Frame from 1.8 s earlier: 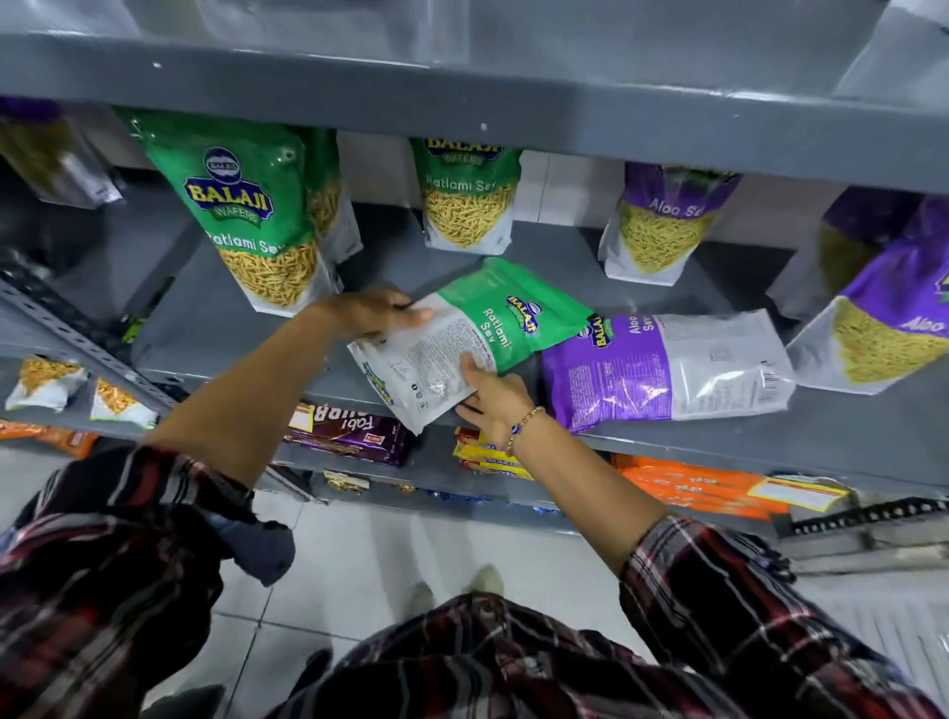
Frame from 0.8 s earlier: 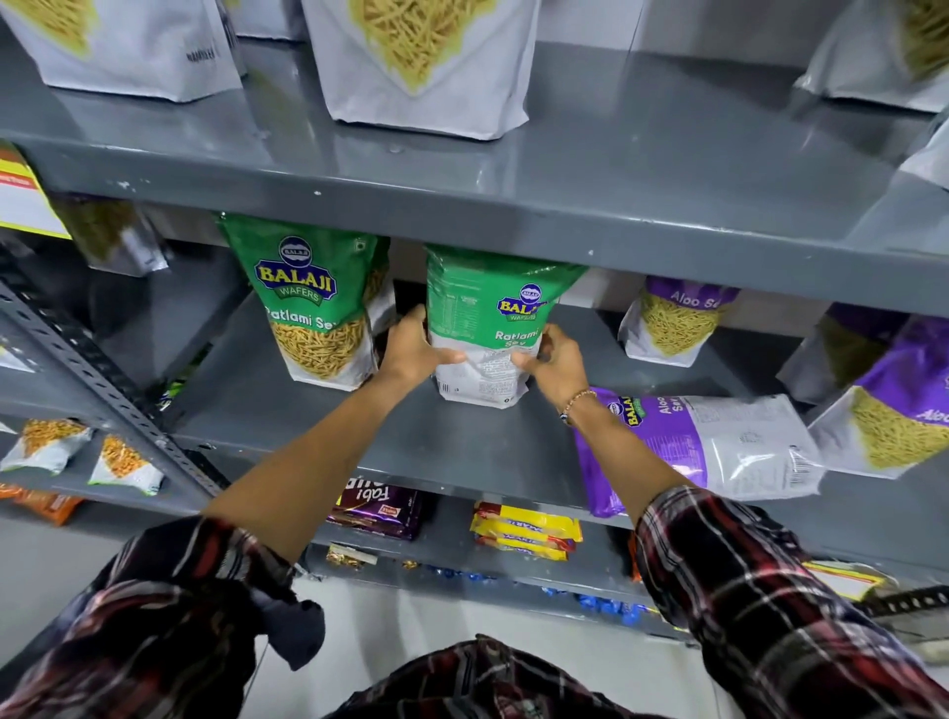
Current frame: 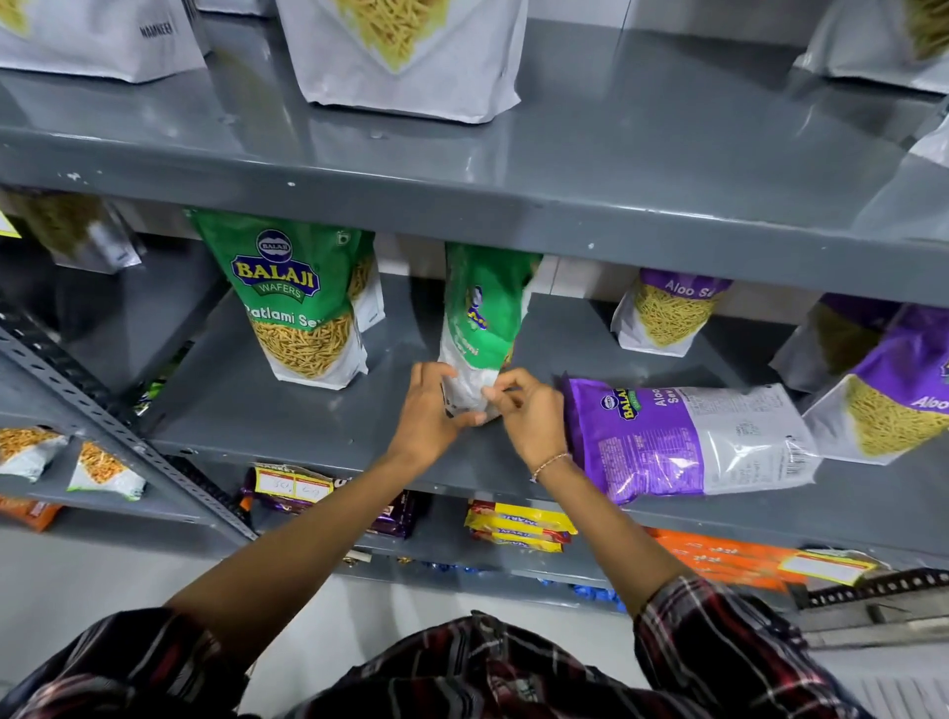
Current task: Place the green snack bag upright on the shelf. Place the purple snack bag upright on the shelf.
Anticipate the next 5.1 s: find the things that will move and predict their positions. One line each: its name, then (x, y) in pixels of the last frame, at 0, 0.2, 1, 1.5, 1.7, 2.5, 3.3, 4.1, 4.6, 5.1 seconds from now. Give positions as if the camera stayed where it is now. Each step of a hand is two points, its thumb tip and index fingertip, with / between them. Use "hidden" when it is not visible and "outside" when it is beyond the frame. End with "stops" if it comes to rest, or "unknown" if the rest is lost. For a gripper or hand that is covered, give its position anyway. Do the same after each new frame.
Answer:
purple Balaji Aloo Sev bag: (690, 442) (690, 442) (690, 442) (677, 442) (681, 441) (732, 363) (737, 354) (711, 347) (709, 343) (718, 361)
left hand: (484, 421)/(455, 380) (465, 396)/(441, 375) (425, 365)/(422, 374) (700, 517)/(706, 547) (712, 486)/(710, 499) (670, 382)/(669, 386) (715, 425)/(718, 407) (641, 379)/(646, 360) (656, 423)/(639, 367) (661, 440)/(630, 404)
right hand: (488, 392)/(490, 392) (470, 387)/(459, 382) (509, 386)/(529, 345) (724, 375)/(719, 372) (706, 380)/(710, 381) (735, 406)/(748, 378) (749, 414)/(746, 394) (733, 419)/(754, 402) (693, 426)/(705, 382) (701, 451)/(713, 414)

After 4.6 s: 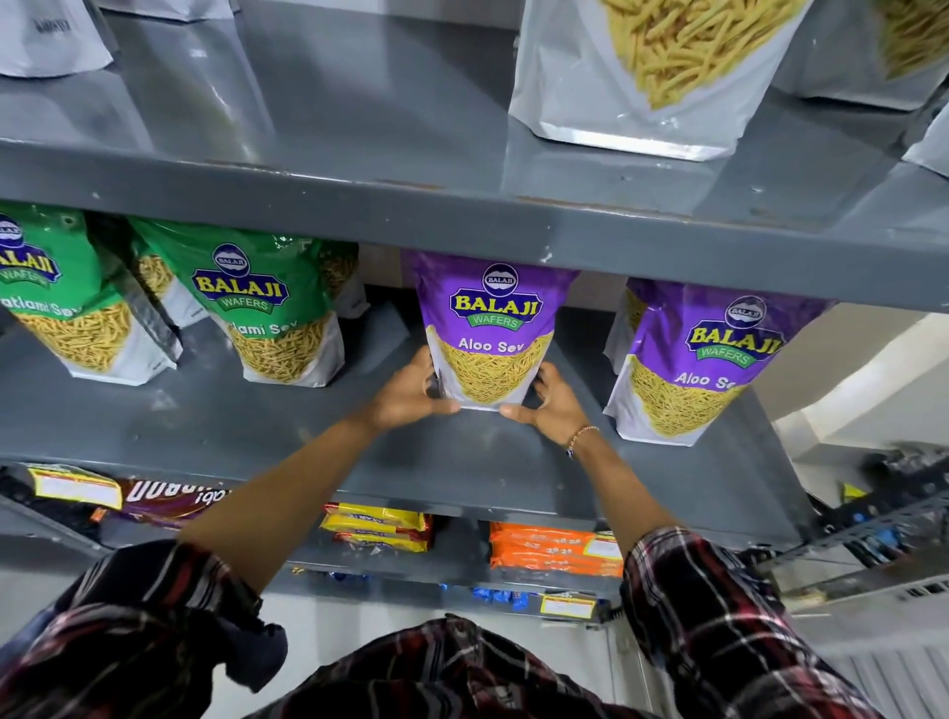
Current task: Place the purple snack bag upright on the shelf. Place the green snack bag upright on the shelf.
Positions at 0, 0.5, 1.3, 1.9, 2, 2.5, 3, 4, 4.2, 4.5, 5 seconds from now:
green Balaji Ratlami Sev bag: (255, 301) (255, 301) (255, 301) (255, 301) (255, 301) (255, 301) (255, 301) (255, 301) (273, 291) (255, 315) (212, 382)
purple Balaji Aloo Sev bag: (491, 326) (488, 343) (483, 405) (474, 408) stops
purple Balaji Aloo Sev bag: (712, 356) (712, 356) (712, 356) (712, 356) (699, 348) (708, 390) (722, 418) (667, 467) stops
left hand: (459, 410)/(452, 355) (457, 427)/(437, 392) (442, 492)/(422, 440) (643, 419)/(605, 368) (638, 415)/(615, 382) (646, 464)/(632, 434) (656, 504)/(634, 453) (233, 369)/(221, 349) (244, 366)/(241, 345) (233, 387)/(233, 364) (203, 453)/(210, 416)
right hand: (497, 412)/(520, 369) (496, 436)/(519, 400) (487, 510)/(516, 458) (715, 432)/(733, 395) (702, 431)/(714, 398) (708, 487)/(716, 446) (722, 521)/(733, 473) (310, 389)/(341, 362) (304, 384)/(335, 346) (290, 400)/(320, 368) (266, 466)/(305, 430)

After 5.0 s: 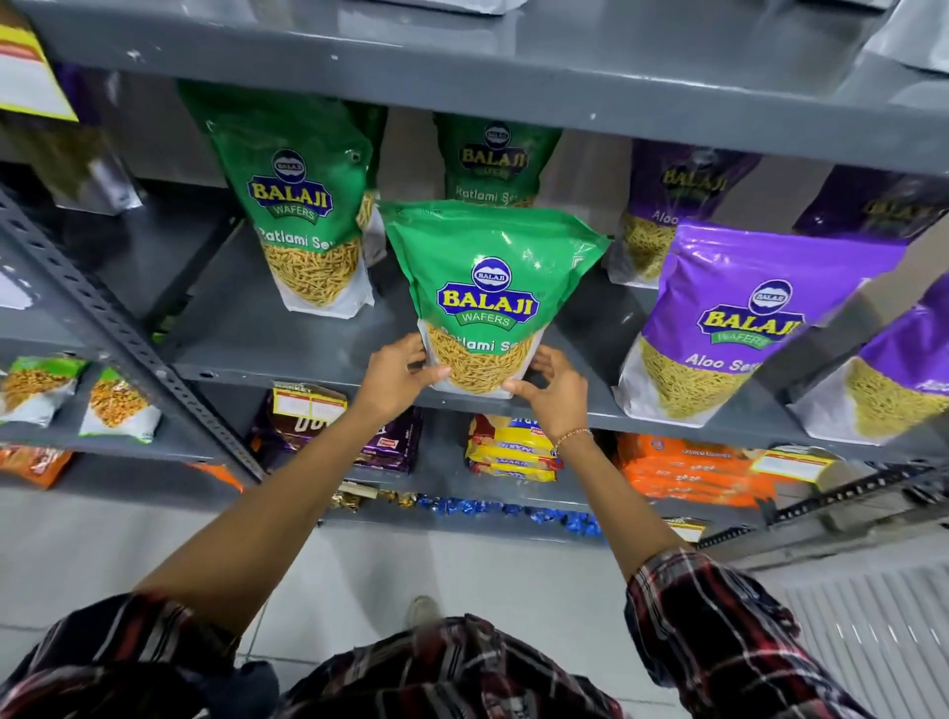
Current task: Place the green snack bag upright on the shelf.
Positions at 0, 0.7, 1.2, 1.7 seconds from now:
green Balaji Ratlami Sev bag: (297, 205) (297, 205) (309, 207) (287, 249)
left hand: (448, 372)/(440, 342) (306, 322)/(255, 296) (288, 288)/(276, 258) (264, 332)/(251, 297)
right hand: (502, 384)/(526, 354) (373, 382)/(373, 387) (344, 292)/(361, 261) (324, 338)/(343, 306)

